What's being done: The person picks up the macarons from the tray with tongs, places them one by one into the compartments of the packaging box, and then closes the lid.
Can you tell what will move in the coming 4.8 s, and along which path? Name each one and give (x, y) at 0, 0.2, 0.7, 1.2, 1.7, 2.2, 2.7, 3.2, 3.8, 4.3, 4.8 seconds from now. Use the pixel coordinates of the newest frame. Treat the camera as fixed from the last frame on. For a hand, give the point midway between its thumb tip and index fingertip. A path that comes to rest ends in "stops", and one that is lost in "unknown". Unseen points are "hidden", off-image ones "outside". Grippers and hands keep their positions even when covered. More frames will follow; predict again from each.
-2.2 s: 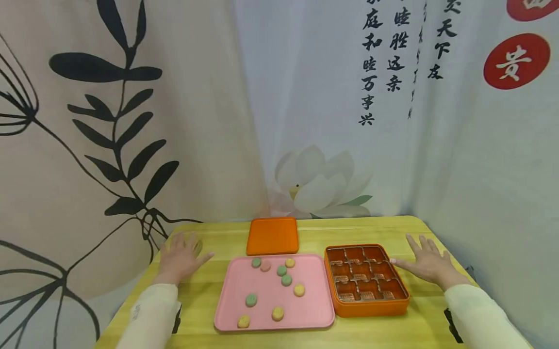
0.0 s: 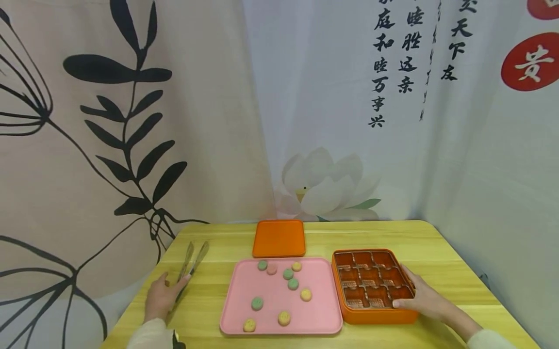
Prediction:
metal tongs: (185, 276) (186, 275) (186, 275) (186, 275) (185, 272) (187, 263) (200, 258) (220, 267) (234, 275) stops
left hand: (172, 273) (174, 273) (178, 274) (183, 282) (181, 280) (182, 273) (192, 265) (207, 277) (219, 285) stops

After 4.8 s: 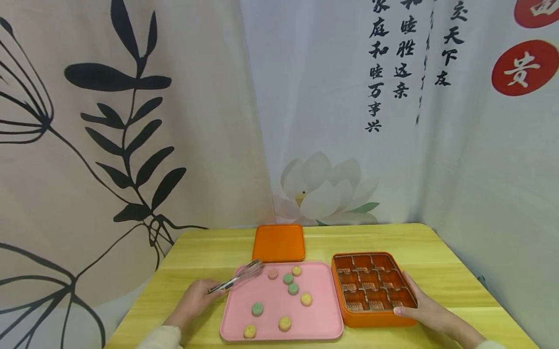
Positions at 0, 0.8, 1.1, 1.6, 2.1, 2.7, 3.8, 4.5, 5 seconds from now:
metal tongs: (235, 279) (253, 271) (279, 269) (326, 289) (322, 283) (282, 269) (248, 277) stops
green macaron: (259, 267) (278, 260) (304, 260) (355, 284) (354, 308) stops
left hand: (221, 290) (238, 281) (263, 279) (305, 298) (301, 293) (263, 279) (228, 287) stops

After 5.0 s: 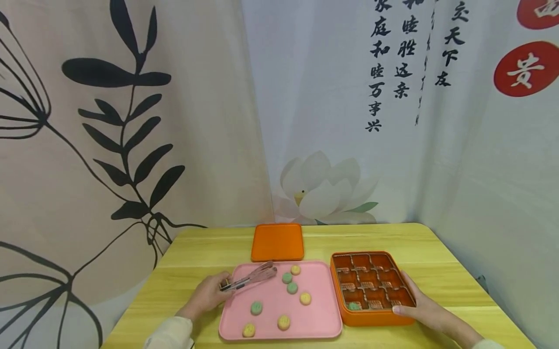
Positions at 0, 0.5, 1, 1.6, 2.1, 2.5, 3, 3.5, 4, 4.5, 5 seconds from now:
metal tongs: (248, 279) (246, 278) (245, 276) (251, 272) (264, 270) (290, 264) (338, 279) (351, 286) (322, 260) (278, 253) (250, 268)
pink macaron: (272, 271) (269, 269) (267, 265) (272, 261) (286, 259) (314, 256) (363, 273) (375, 304) stops
left hand: (230, 288) (229, 287) (228, 286) (231, 284) (245, 280) (271, 275) (312, 288) (323, 295) (303, 271) (262, 264) (234, 276)

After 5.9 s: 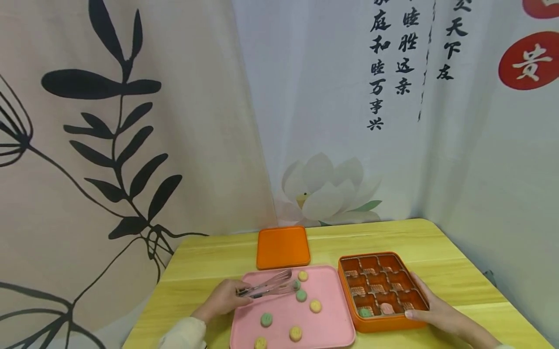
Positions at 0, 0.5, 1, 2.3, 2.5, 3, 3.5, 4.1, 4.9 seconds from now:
metal tongs: (266, 287) (268, 287) (269, 287) (278, 274) (291, 270) (342, 271) (377, 283) (374, 280) (281, 279)
green macaron: (296, 284) (296, 284) (295, 282) (301, 264) (314, 262) (366, 266) (402, 280) (407, 303) (407, 303)
left hand: (249, 294) (252, 295) (252, 295) (264, 282) (275, 278) (322, 280) (354, 291) (350, 287) (264, 289)

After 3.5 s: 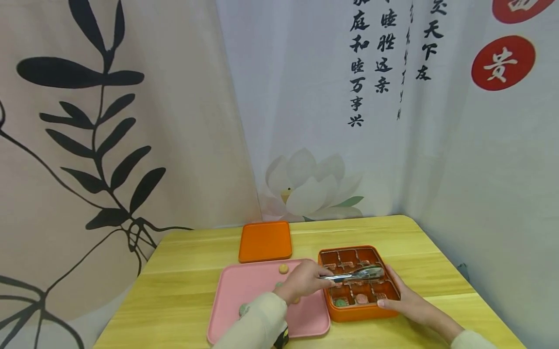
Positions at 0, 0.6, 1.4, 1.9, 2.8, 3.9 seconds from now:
metal tongs: (352, 275) (349, 272) (260, 271) (220, 304) (207, 321) (208, 322)
green macaron: (376, 272) (380, 294) stops
yellow macaron: (237, 332) (237, 332) (237, 332) (237, 332) (237, 332) (238, 314)
left hand: (330, 283) (326, 279) (242, 281) (204, 313) (188, 331) (190, 335)

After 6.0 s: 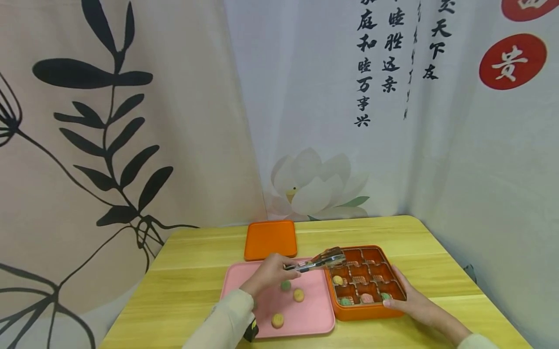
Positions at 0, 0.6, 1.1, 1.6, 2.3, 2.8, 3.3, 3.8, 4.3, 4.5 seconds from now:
metal tongs: (314, 263) (291, 260) (276, 264) (255, 269) (229, 291) (221, 306) (221, 310) (222, 308) (224, 304) (228, 300)
green macaron: (251, 305) (251, 305) (251, 305) (251, 305) (251, 305) (251, 305) (251, 305) (251, 300) (251, 295) (253, 291)
left hand: (296, 274) (273, 272) (257, 273) (237, 279) (210, 301) (201, 317) (202, 322) (204, 320) (206, 316) (209, 312)

